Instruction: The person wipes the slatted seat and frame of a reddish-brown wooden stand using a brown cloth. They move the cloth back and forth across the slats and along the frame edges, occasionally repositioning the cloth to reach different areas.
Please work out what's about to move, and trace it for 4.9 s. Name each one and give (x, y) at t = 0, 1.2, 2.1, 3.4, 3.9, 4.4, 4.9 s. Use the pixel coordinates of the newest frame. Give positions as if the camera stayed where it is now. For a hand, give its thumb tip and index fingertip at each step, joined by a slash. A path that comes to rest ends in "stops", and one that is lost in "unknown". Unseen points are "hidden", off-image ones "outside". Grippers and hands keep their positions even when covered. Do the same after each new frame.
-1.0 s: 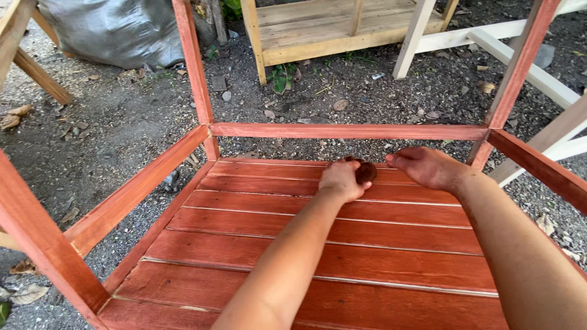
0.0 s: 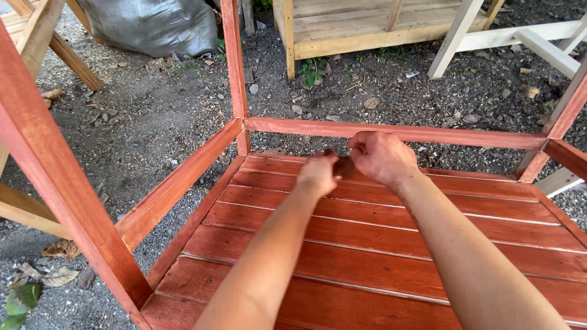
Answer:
brown cloth: (343, 166) (260, 153) (278, 151) (494, 176) (358, 166) (330, 182) (483, 225)
left hand: (345, 178)/(339, 152) (261, 162)/(252, 151) (283, 161)/(274, 147) (483, 191)/(493, 167) (357, 182)/(354, 155) (335, 196)/(321, 173) (476, 251)/(468, 217)
right hand: (354, 154)/(353, 148) (374, 182)/(372, 156) (406, 194)/(403, 174) (556, 185)/(538, 167) (535, 165)/(523, 160) (543, 168)/(527, 163) (505, 170)/(494, 165)

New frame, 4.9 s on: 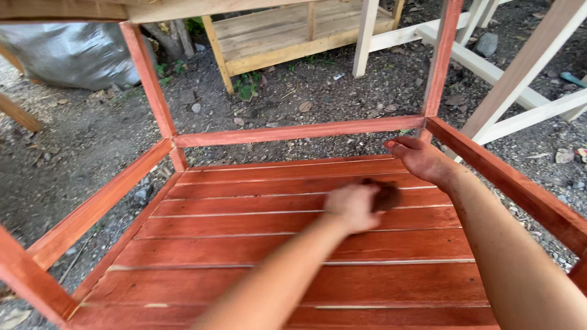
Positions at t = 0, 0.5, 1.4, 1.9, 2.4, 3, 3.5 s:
brown cloth: (384, 195) (168, 204) (218, 224) (300, 212) (279, 214) (476, 214) (340, 214)
left hand: (380, 218)/(375, 190) (174, 213)/(165, 203) (213, 240)/(209, 216) (299, 231)/(302, 210) (245, 230)/(275, 211) (464, 224)/(484, 203) (315, 227)/(345, 214)
right hand: (391, 146)/(389, 143) (293, 162)/(293, 155) (337, 150)/(343, 145) (335, 150)/(336, 146) (342, 165)/(344, 161) (421, 140)/(423, 137) (422, 137)/(418, 138)

